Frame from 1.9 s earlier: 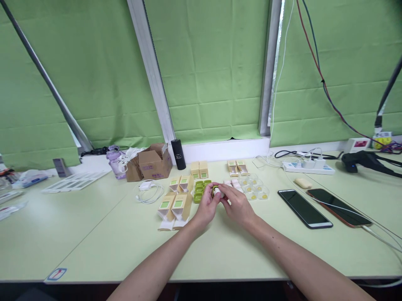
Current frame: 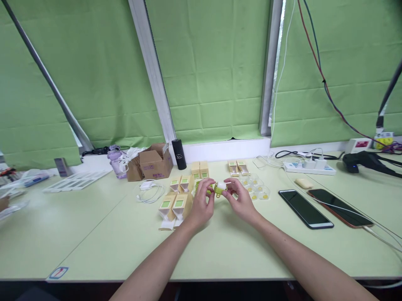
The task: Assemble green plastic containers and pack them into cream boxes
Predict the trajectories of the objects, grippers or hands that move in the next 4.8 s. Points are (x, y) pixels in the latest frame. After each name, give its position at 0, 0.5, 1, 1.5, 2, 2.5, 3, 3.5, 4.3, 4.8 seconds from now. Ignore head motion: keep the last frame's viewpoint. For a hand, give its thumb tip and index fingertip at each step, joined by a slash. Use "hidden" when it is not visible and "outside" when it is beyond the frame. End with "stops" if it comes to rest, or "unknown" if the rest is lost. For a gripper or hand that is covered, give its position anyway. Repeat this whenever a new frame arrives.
green plastic container with white insert: (219, 189) (219, 190) (221, 190) (219, 189) (218, 191) (216, 189) (213, 187) (211, 186) stops
clear plastic shell: hidden hidden hidden hidden hidden hidden (248, 182) (249, 189) (229, 200) (226, 203)
left hand: (213, 193)/(216, 184) (213, 195)/(221, 189) (221, 196)/(219, 185) (221, 193)/(217, 185) (218, 188)/(215, 188) (213, 184)/(214, 192) (210, 183)/(210, 190) (207, 182)/(210, 187) (204, 180)/(208, 185) (205, 180)/(208, 184)
right hand: (222, 191)/(224, 183) (223, 187)/(222, 185) (229, 183)/(225, 191) (230, 184)/(225, 194) (226, 186)/(224, 196) (226, 185)/(225, 194) (252, 176)/(250, 177) (257, 195)/(252, 194) (236, 206)/(232, 206) (233, 210)/(224, 197)

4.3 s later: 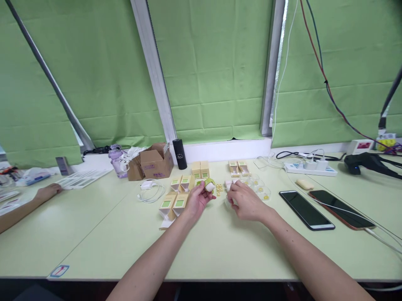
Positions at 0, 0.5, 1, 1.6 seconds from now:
clear plastic shell: (230, 201) (227, 203) (226, 203) (232, 184)
right hand: (236, 206)/(233, 206) (233, 211)/(225, 197) (231, 210)/(224, 197) (237, 189)/(228, 179)

